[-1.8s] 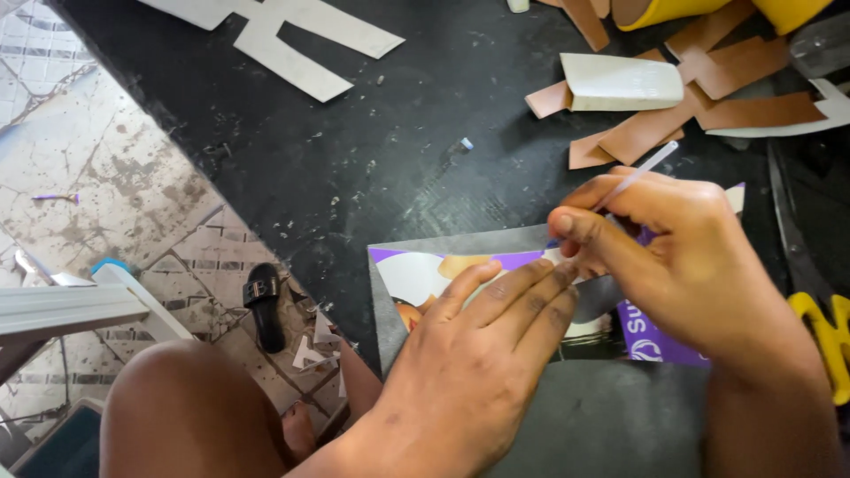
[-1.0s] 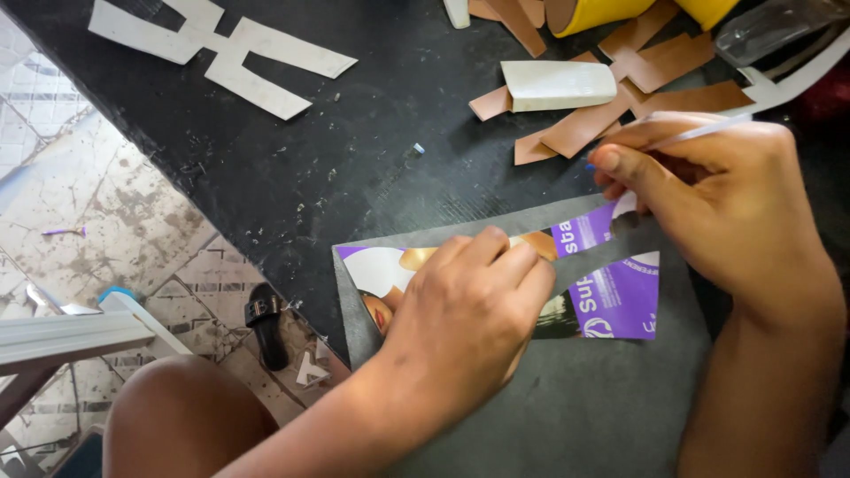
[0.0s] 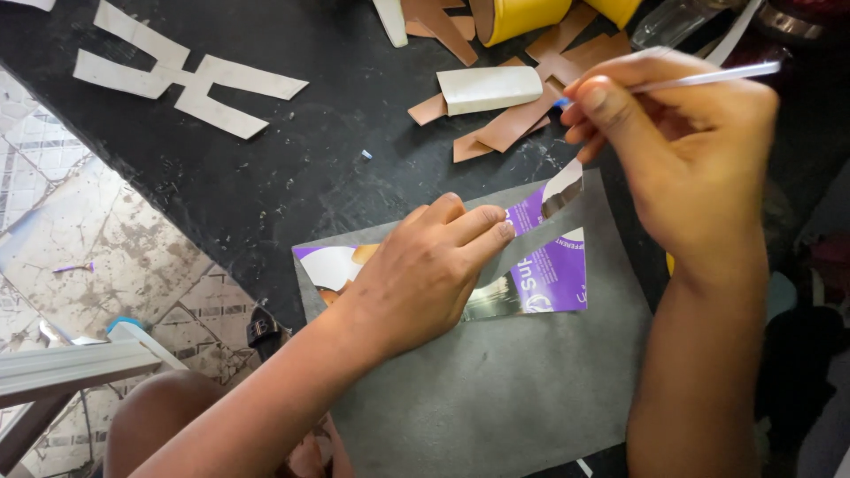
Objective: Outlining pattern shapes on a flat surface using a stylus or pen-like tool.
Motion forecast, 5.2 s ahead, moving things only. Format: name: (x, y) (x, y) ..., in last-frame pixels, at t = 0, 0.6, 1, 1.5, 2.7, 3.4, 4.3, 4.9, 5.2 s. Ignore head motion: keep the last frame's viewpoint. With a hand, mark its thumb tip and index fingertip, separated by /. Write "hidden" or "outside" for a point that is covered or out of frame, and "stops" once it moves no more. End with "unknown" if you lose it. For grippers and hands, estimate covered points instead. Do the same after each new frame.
thin clear pen refill with blue tip: (668, 84) (712, 80) (590, 129) (576, 136) (606, 122) (623, 126) (617, 177) (608, 178) (607, 183)
left hand: (477, 260)/(506, 228) (516, 287)/(523, 221) (516, 284)/(526, 220) (514, 279)/(526, 221) (520, 290)/(538, 233) (515, 283)/(542, 234) (477, 301)/(458, 282) (422, 308)/(423, 276) (419, 311)/(421, 279)
right hand: (587, 80)/(577, 85) (708, 75)/(658, 81) (570, 129)/(565, 139) (543, 155)/(542, 163) (573, 147)/(570, 158) (582, 142)/(581, 157) (534, 200)/(554, 180) stops

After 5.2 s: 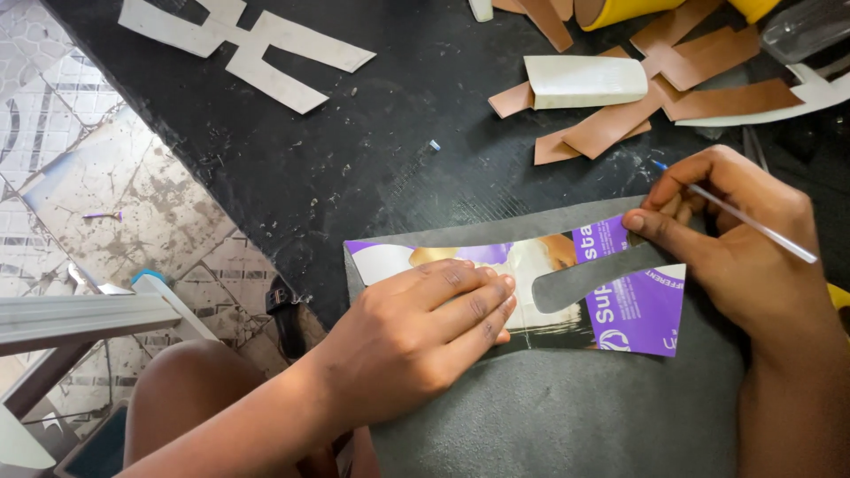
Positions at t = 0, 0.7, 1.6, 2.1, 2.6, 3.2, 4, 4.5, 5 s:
thin clear pen refill with blue tip: (734, 212) (737, 218) (732, 213) (727, 212) (741, 219) (736, 212) (735, 211) (748, 203) outside
left hand: (500, 337)/(506, 301) (496, 336)/(503, 303) (498, 343)/(501, 308) (488, 343)/(491, 302) (521, 353)/(474, 331) (584, 266)/(566, 284) (633, 313)/(610, 290) (642, 331)/(641, 267) (663, 376)/(652, 269)
right hand: (629, 218)/(658, 201) (634, 217)/(658, 200) (638, 215)/(662, 202) (636, 222)/(664, 201) (640, 217)/(666, 197) (631, 224)/(661, 200) (639, 219)/(667, 202) (653, 210)/(676, 187) (799, 138)/(757, 131)

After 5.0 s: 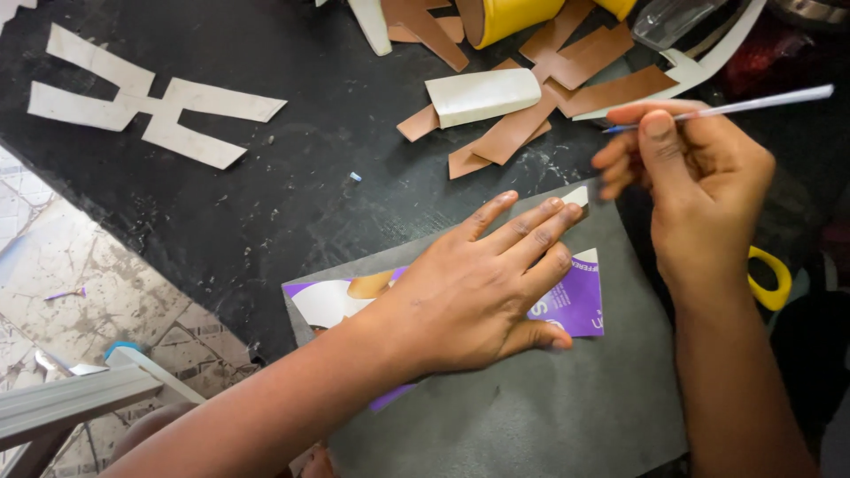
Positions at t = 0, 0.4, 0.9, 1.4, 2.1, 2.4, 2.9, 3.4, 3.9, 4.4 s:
thin clear pen refill with blue tip: (717, 110) (664, 126) (634, 141) (644, 133) (647, 135) (643, 138) (624, 152) (627, 157) (723, 206) (669, 195)
left hand: (574, 350)/(555, 253) (578, 347)/(554, 252) (573, 347)/(558, 239) (572, 345)/(562, 232) (539, 266)/(572, 220) (536, 267)/(570, 220) (535, 272)/(569, 222) (536, 271)/(567, 223) (540, 280)/(549, 220) (542, 281)/(546, 225)
right hand: (650, 117)/(619, 115) (602, 145)/(607, 150) (583, 168)/(592, 165) (599, 155)/(604, 159) (599, 158)/(605, 160) (591, 170)/(599, 166) (587, 180)/(597, 179) (590, 183)/(597, 183) (633, 199)/(647, 205) (612, 201)/(615, 203)

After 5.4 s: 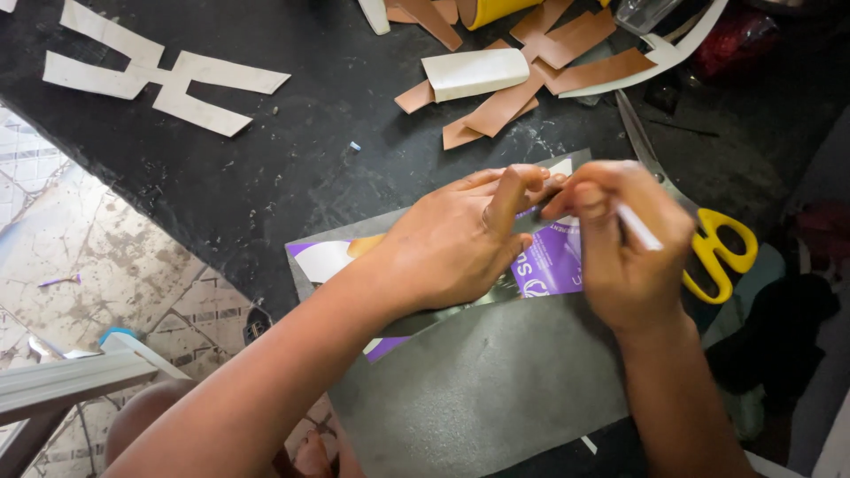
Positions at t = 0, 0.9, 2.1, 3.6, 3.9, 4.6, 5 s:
thin clear pen refill with blue tip: (616, 212) (669, 182) (562, 201) (613, 197) (541, 211) (516, 228) (510, 231)
left hand: (531, 241)/(530, 183) (464, 230)/(519, 178) (481, 224)/(528, 168) (487, 217)/(502, 171) (487, 216)/(498, 174) (496, 220)/(496, 179) (520, 224)/(499, 178)
right hand: (594, 178)/(581, 180) (630, 166)/(594, 177) (515, 205)/(519, 207) (573, 204)/(540, 219) (505, 210)/(505, 212) (482, 226)/(480, 226) (471, 234)/(473, 241)

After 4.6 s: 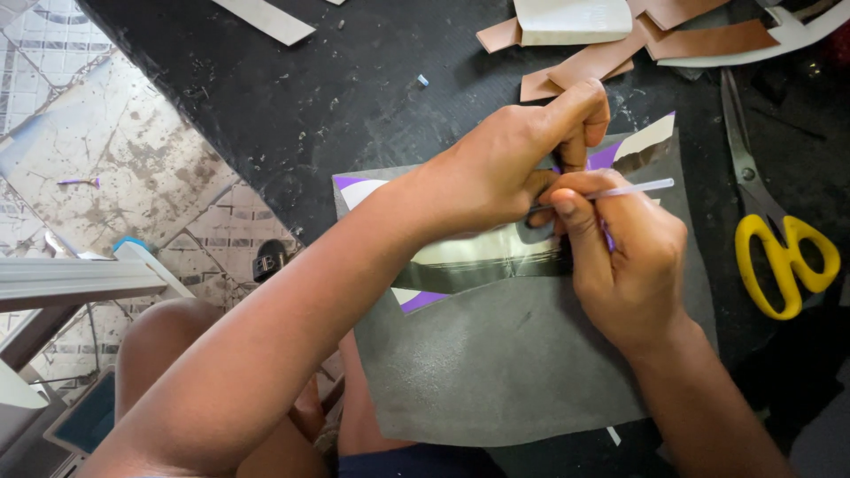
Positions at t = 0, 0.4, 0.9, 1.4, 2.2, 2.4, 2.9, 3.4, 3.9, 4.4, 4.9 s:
thin clear pen refill with blue tip: (602, 194) (595, 196) (602, 195) (596, 196) (562, 299) (549, 319) (565, 338) (572, 329) (549, 331) (542, 328) (539, 326)
left hand: (573, 185)/(590, 136) (604, 191)/(592, 135) (599, 191)/(594, 134) (593, 194)/(593, 135) (553, 185)/(584, 146) (557, 186)/(588, 155) (567, 188)/(588, 166) (535, 221)/(571, 180) (529, 242)/(554, 222) (529, 248)/(545, 227) (527, 242)/(553, 219)
right hand: (564, 185)/(558, 186) (550, 192)/(547, 202) (552, 194)/(550, 206) (547, 199)/(544, 208) (516, 265)/(511, 257) (509, 292)/(502, 272) (525, 304)/(525, 296) (530, 299)/(531, 295) (522, 315)/(490, 271) (517, 318)/(482, 271) (512, 310)/(483, 269)

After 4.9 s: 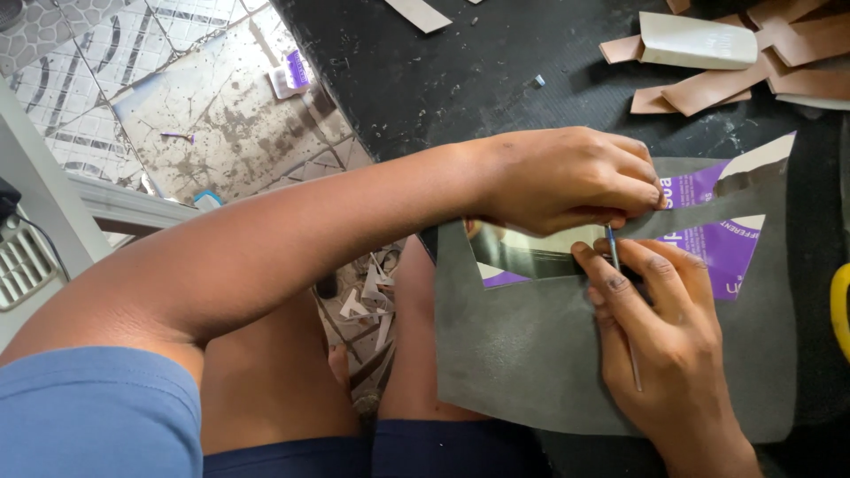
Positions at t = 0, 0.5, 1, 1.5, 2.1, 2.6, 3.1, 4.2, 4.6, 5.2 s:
thin clear pen refill with blue tip: (624, 307) (601, 330) (590, 328) (589, 327) (593, 332) (590, 327) (593, 329) (598, 327) (687, 323) (793, 282)
left hand: (621, 232)/(651, 214) (625, 224)/(640, 210) (621, 228)/(630, 216) (609, 232)/(611, 214) (569, 187)/(608, 214) (537, 191)/(588, 215) (583, 221)/(591, 213) (582, 227)/(617, 218) (590, 247)/(622, 214) (596, 256)/(616, 221)
right hand: (596, 290)/(580, 245) (573, 307)/(551, 264) (555, 314)/(530, 267) (554, 318)/(530, 271) (554, 317)/(531, 274) (556, 312)/(531, 271) (559, 314)/(535, 272) (562, 315)/(541, 275) (645, 271)/(641, 256) (701, 266)/(727, 229)

